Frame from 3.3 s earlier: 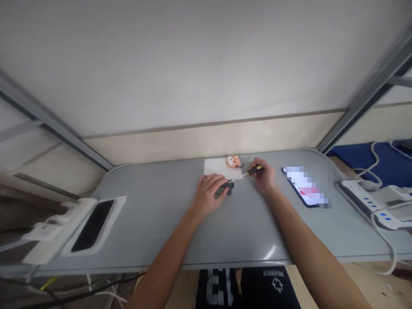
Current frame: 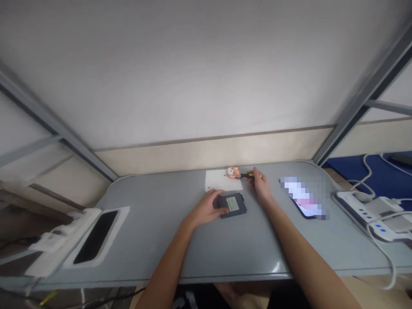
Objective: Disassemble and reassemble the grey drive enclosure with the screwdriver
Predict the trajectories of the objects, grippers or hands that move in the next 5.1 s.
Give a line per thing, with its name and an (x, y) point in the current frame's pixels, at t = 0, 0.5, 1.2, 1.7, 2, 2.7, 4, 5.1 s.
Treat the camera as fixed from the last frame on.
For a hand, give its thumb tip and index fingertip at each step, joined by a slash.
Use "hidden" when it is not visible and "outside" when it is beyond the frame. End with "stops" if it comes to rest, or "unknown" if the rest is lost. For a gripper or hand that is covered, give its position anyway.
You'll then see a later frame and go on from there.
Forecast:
black and yellow screwdriver: (245, 175) (247, 174) (243, 182) (241, 184) (242, 183) (227, 185) (253, 182) (254, 181)
grey drive enclosure shell: (231, 204) (231, 202) (229, 199) (229, 199) (229, 199) (229, 199) (222, 200) (223, 200)
left hand: (229, 213)/(226, 194) (225, 209)/(227, 199) (213, 190)/(220, 191) (216, 196)/(221, 196) (216, 196)/(221, 195) (198, 185)/(204, 182) (222, 199)/(227, 193) (225, 199)/(229, 196)
right hand: (254, 167)/(247, 173) (257, 166)/(250, 172) (247, 171)/(244, 178) (245, 172)/(242, 180) (246, 172)/(244, 179) (232, 180)/(230, 184) (256, 170)/(256, 178) (259, 169)/(257, 176)

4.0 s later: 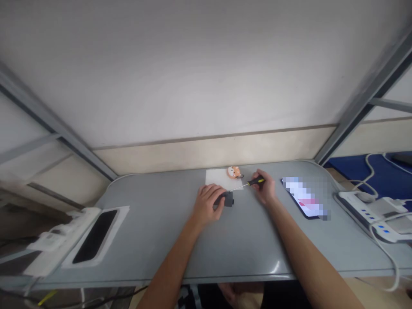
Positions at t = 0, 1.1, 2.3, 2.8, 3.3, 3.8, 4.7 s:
black and yellow screwdriver: (254, 181) (254, 181) (230, 186) (233, 184) (242, 178) (250, 183) (258, 209)
grey drive enclosure shell: (223, 199) (224, 199) (223, 199) (223, 199) (229, 207) stops
left hand: (223, 198)/(228, 193) (225, 199)/(230, 195) (202, 188)/(205, 185) (204, 187)/(208, 186) (226, 216)/(227, 204) (224, 200)/(225, 197) (221, 197)/(226, 198)
right hand: (257, 170)/(257, 177) (260, 168)/(258, 176) (236, 177)/(232, 184) (243, 171)/(236, 180) (253, 166)/(245, 176) (261, 167)/(254, 179) (262, 193)/(262, 210)

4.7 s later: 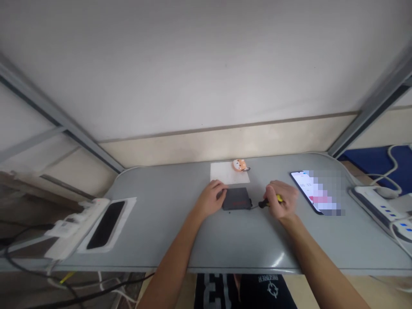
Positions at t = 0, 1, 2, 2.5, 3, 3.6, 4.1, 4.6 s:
black and yellow screwdriver: (265, 203) (260, 204) (255, 185) (255, 182) (260, 172) (254, 183) (260, 182) (250, 185)
grey drive enclosure shell: (236, 199) (237, 199) (235, 198) (235, 198) (234, 201) (225, 204) (224, 213) (219, 211)
left hand: (225, 190)/(231, 191) (228, 192)/(233, 191) (224, 185)/(225, 189) (219, 180)/(219, 178) (228, 200)/(231, 189) (221, 188)/(232, 186) (229, 197)/(233, 195) (225, 191)/(226, 190)
right hand: (269, 186)/(269, 203) (266, 184)/(262, 202) (272, 170)/(259, 181) (272, 171)/(261, 179) (270, 167)/(266, 172) (260, 169)/(257, 179) (269, 169)/(264, 177) (257, 172)/(253, 181)

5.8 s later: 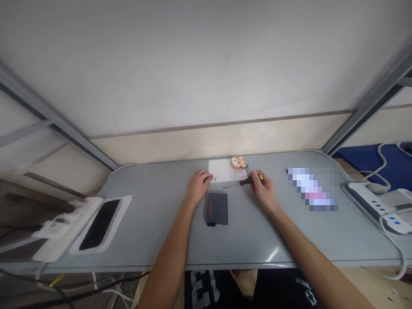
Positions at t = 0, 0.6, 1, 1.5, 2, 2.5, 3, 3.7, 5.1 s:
black and yellow screwdriver: (245, 182) (235, 178) (238, 178) (257, 183) (268, 195) (266, 198) (270, 195) (246, 196) (257, 187)
grey drive enclosure shell: (218, 209) (218, 209) (218, 209) (218, 208) (241, 200) (241, 205) (241, 200) (242, 197) (253, 193)
left hand: (212, 177)/(213, 178) (215, 177)/(217, 178) (210, 174)/(215, 173) (218, 205)/(227, 190) (237, 198)/(244, 190) (241, 221)/(243, 196) (243, 215)/(241, 194) (238, 217)/(242, 184) (238, 206)/(241, 194)
right hand: (252, 172)/(248, 179) (244, 177)/(241, 176) (248, 174)/(244, 176) (271, 166)/(262, 177) (268, 173)/(270, 187) (264, 177)/(266, 193) (277, 177)/(273, 190) (254, 184)/(249, 194) (265, 176)/(259, 187)

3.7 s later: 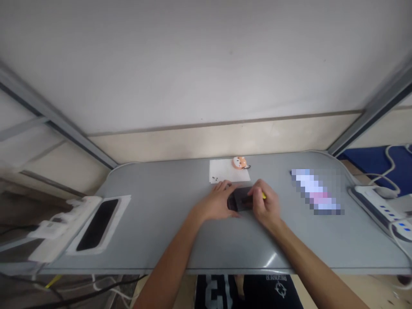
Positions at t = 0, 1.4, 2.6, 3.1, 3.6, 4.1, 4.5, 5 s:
black and yellow screwdriver: (249, 199) (260, 190) (250, 175) stops
grey drive enclosure shell: (244, 199) (256, 195) stops
left hand: (240, 219)/(244, 185) (240, 208)/(243, 196) (241, 206)/(237, 201) stops
right hand: (257, 186)/(252, 197) (269, 178)/(263, 189) (259, 161)/(256, 168) (259, 160)/(256, 167) stops

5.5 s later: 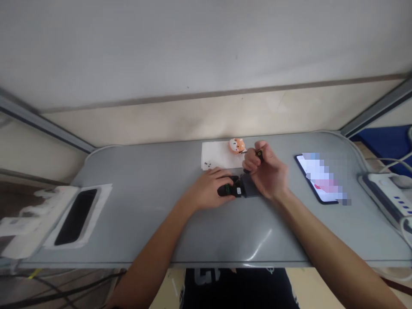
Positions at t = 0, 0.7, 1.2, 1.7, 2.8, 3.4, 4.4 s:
right hand: (267, 141)/(260, 151) (266, 143)/(261, 156) (263, 146)/(260, 156) (262, 153)/(258, 157) (262, 144)/(257, 151) (261, 145)/(252, 159) (263, 145)/(255, 150)

